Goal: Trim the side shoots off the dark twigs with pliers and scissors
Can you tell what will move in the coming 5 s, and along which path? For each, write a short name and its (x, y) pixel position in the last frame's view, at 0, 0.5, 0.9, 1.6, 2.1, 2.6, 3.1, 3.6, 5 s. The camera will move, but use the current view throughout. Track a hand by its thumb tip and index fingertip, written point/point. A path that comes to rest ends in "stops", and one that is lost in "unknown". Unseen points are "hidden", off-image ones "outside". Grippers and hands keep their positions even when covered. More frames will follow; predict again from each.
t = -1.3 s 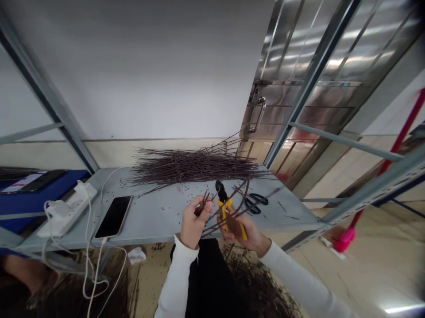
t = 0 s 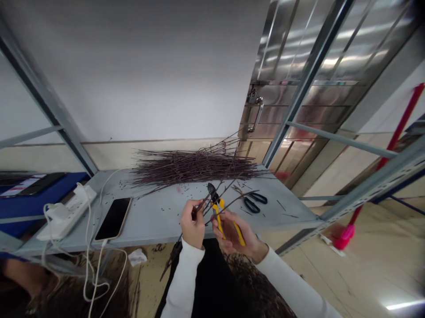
yellow-handled cutting pliers: (218, 206) (225, 208) (228, 202) (227, 217) (230, 213) (233, 204) (232, 211) (230, 219) (219, 210)
handful of dark twigs: (205, 213) (207, 217) (212, 221) (208, 222) (209, 226) (218, 221) (214, 225) stops
left hand: (201, 206)/(203, 207) (207, 208)/(207, 210) (212, 212)/(212, 216) (209, 207)/(208, 210) (210, 214)/(213, 214) (213, 217)/(219, 213) (205, 222)/(213, 216) (203, 219)/(213, 215) (203, 217)/(209, 210)
right hand: (224, 212)/(217, 225) (228, 217)/(223, 222) (224, 214)/(228, 202) (225, 228)/(219, 232) (232, 227)/(224, 219) (237, 218)/(243, 204) unknown

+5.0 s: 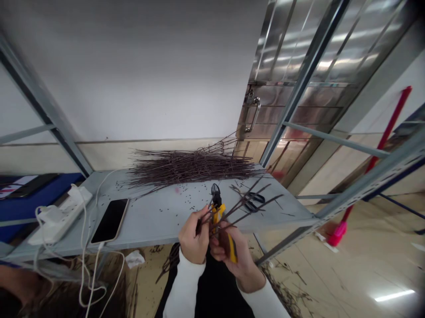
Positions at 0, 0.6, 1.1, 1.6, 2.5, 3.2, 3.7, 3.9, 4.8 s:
yellow-handled cutting pliers: (218, 210) (233, 215) (230, 209) (232, 220) (234, 218) (229, 212) (231, 224) (233, 228) hidden
handful of dark twigs: (211, 225) (214, 227) (216, 224) (206, 230) (210, 231) (215, 230) (212, 232) (212, 240) (213, 234)
left hand: (203, 218)/(208, 210) (206, 222)/(215, 218) (213, 213)/(217, 212) (206, 213)/(207, 213) (207, 221)/(212, 217) (213, 215)/(214, 222) (212, 217)/(214, 221) (214, 220)/(216, 224) (211, 214)/(210, 221)
right hand: (218, 225)/(216, 232) (235, 229)/(228, 224) (226, 219)/(224, 218) (234, 233)/(222, 228) (234, 232)/(228, 223) (223, 222)/(227, 212) (238, 233)/(227, 252) (241, 235)/(225, 253) unknown

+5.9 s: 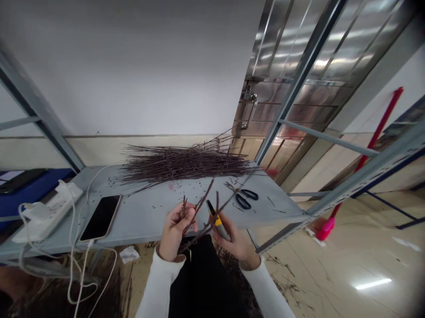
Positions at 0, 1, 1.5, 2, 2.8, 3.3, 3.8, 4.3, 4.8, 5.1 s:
yellow-handled cutting pliers: (216, 220) (213, 198) (213, 200) stops
dark blue-handled scissors: (240, 195) (240, 195) (240, 195) (240, 195) (240, 195) (240, 195) (240, 195) (233, 198) (211, 218) (210, 218)
handful of dark twigs: (190, 228) (182, 218) (179, 223) (160, 222) (170, 222) (171, 221) (169, 224) (168, 222) (179, 226) (185, 227)
left hand: (194, 209)/(195, 214) (190, 206)/(186, 210) (188, 214)/(184, 218) (177, 215)/(175, 218) (180, 218)/(179, 223) (178, 216)/(179, 222) (178, 218)/(177, 223) (177, 218)/(174, 223) (187, 217)/(181, 223) (191, 217)/(185, 223)
right hand: (214, 236)/(213, 213) (210, 200)/(213, 195) (225, 197)/(222, 202) (293, 203)/(293, 209) (214, 212)/(218, 199) (217, 213)/(220, 199) (246, 203)/(247, 197) (228, 204)/(231, 197) (199, 226)/(209, 211) (199, 225)/(212, 212)

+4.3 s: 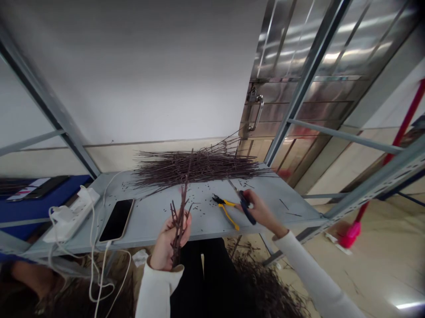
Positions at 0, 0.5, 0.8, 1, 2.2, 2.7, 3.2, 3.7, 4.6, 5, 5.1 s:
dark blue-handled scissors: (242, 200) (222, 218) (221, 217) (221, 217) (262, 208) (256, 204) (247, 215) (232, 207) stops
handful of dark twigs: (180, 223) (191, 227) (197, 229) (196, 229) (197, 218) (198, 217) (208, 215) (206, 216) (204, 220) (200, 220) (200, 221)
left hand: (189, 219)/(186, 225) (198, 218)/(192, 225) (202, 219)/(196, 225) (202, 219)/(196, 225) (197, 208)/(194, 209) (198, 210)/(196, 207) (202, 205)/(203, 205) (204, 202)/(206, 210) (206, 218)/(202, 213) (200, 212)/(197, 214) (200, 210)/(197, 211)
right hand: (238, 206)/(241, 200) (210, 228)/(219, 214) (210, 227)/(222, 215) (209, 229)/(223, 215) (263, 211)/(266, 213) (257, 208)/(258, 206) (229, 217)/(233, 217) (213, 212)/(219, 212) stops

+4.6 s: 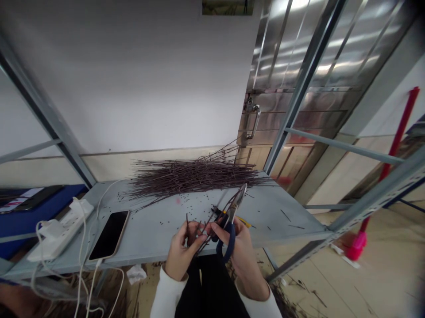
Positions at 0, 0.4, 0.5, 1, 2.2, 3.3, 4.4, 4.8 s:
dark blue-handled scissors: (229, 223) (230, 226) (229, 226) (225, 224) (230, 231) (217, 205) (260, 217) (258, 221)
handful of dark twigs: (202, 238) (198, 238) (198, 238) (199, 233) (199, 237) (192, 222) (188, 235) (186, 236)
left hand: (204, 235)/(200, 229) (197, 229)/(194, 230) (197, 227)/(195, 227) (208, 235)/(202, 231) (205, 244)/(198, 247) unknown
right hand: (212, 223)/(218, 224) (212, 227)/(217, 226) (211, 227)/(217, 226) (208, 225)/(211, 224) (217, 228)/(212, 234) (203, 208)/(205, 213) (257, 233)/(246, 217) (257, 244)/(249, 229)

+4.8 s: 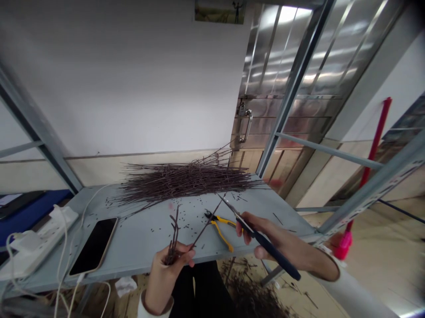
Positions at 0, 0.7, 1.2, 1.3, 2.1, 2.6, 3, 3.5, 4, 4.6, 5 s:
dark blue-handled scissors: (250, 229) (254, 224) (258, 221) (259, 218) (260, 219) (264, 214) (263, 219) (253, 227) (249, 223) (261, 230) (265, 220)
handful of dark twigs: (177, 246) (182, 248) (193, 244) (196, 243) (207, 247) (216, 252) (215, 250) (195, 246) (206, 248) (184, 241) (177, 241)
left hand: (193, 251)/(187, 256) (196, 253)/(191, 267) (201, 243)/(208, 252) (207, 242)/(215, 245) (210, 243)/(214, 230) (209, 251)/(216, 234) (208, 252)/(218, 236) (208, 250)/(210, 253) (204, 247)/(213, 248) (190, 237)/(195, 239) (191, 234)/(191, 232)
right hand: (249, 254)/(241, 237) (240, 229)/(257, 230) (246, 224)/(268, 228) (247, 224)/(271, 227) (245, 228)/(260, 224) (255, 214)/(274, 219) (252, 230)/(268, 224) (241, 240)/(259, 234) (238, 234)/(251, 228) (250, 244)/(267, 236) (263, 222)/(270, 225)

